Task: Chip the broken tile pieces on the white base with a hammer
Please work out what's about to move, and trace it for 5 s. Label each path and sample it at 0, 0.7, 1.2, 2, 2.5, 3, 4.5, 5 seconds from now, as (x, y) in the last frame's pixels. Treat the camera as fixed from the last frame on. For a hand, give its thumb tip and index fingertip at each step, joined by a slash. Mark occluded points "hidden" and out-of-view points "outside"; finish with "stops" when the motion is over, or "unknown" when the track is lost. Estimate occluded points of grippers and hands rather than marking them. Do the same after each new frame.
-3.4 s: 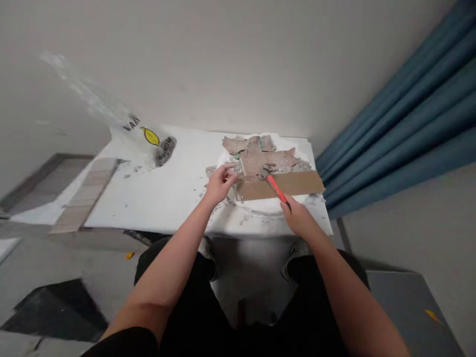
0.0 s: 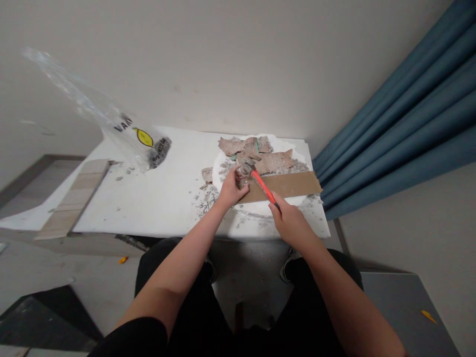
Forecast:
claw hammer with orange and black handle: (267, 191) (268, 196) (277, 194) (280, 200) (280, 200) (280, 199) (272, 193) (273, 191)
left hand: (248, 185)/(241, 166) (233, 182)/(231, 165) (213, 209)/(211, 208) (217, 192)/(216, 191) (250, 178)/(247, 184) (251, 179)/(245, 186) (252, 181)/(249, 186) (253, 182)/(249, 187)
right hand: (270, 206)/(266, 193) (272, 209)/(270, 199) (281, 208)/(277, 197) (286, 214)/(280, 204) (286, 214)/(281, 204) (287, 214)/(282, 206) (278, 206)/(272, 195) (278, 205)/(273, 193)

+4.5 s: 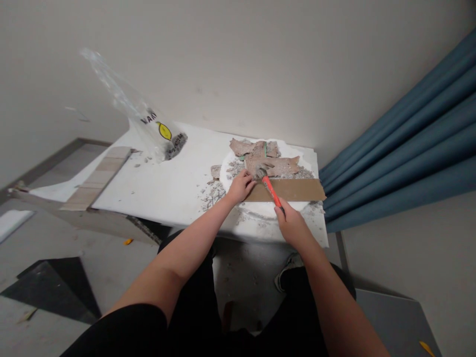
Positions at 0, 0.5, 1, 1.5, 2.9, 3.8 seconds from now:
claw hammer with orange and black handle: (274, 195) (275, 193) (271, 198) (281, 199) stops
left hand: (256, 182)/(253, 187) (257, 184)/(253, 188) (233, 174)/(237, 166) (217, 200)/(215, 199) (254, 180)/(252, 181) (257, 181)/(254, 184)
right hand: (278, 208)/(273, 198) (277, 207)/(274, 196) (273, 210)/(272, 198) (284, 212)/(281, 200) stops

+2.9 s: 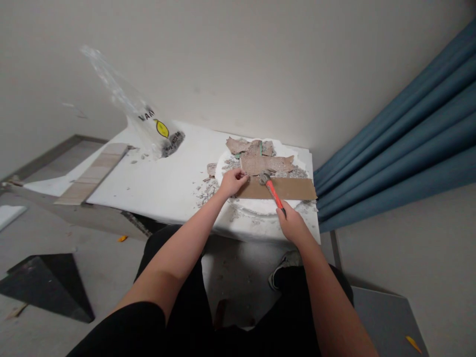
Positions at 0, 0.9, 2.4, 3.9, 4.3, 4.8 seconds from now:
claw hammer with orange and black handle: (276, 197) (276, 196) (266, 190) (279, 193) stops
left hand: (249, 177)/(246, 178) (251, 178)/(249, 181) (247, 179)/(247, 175) (212, 199)/(213, 197) (223, 208)/(223, 209) (215, 198)/(216, 196)
right hand: (278, 209)/(275, 198) (279, 208)/(276, 198) (268, 204)/(268, 192) (280, 204)/(277, 195) stops

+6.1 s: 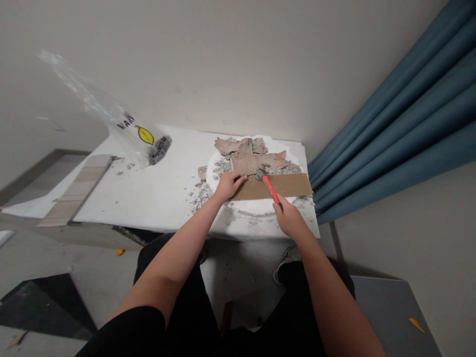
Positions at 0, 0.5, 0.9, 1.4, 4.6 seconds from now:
claw hammer with orange and black handle: (273, 193) (264, 190) (262, 190) (258, 194) (281, 182)
left hand: (247, 178)/(244, 182) (247, 179)/(243, 184) (248, 180)/(244, 185) (241, 181)/(240, 180) (268, 270)/(274, 264)
right hand: (275, 204)/(272, 195) (268, 202)/(264, 189) (265, 202)/(263, 190) (262, 205)/(260, 194) (252, 176)/(252, 173)

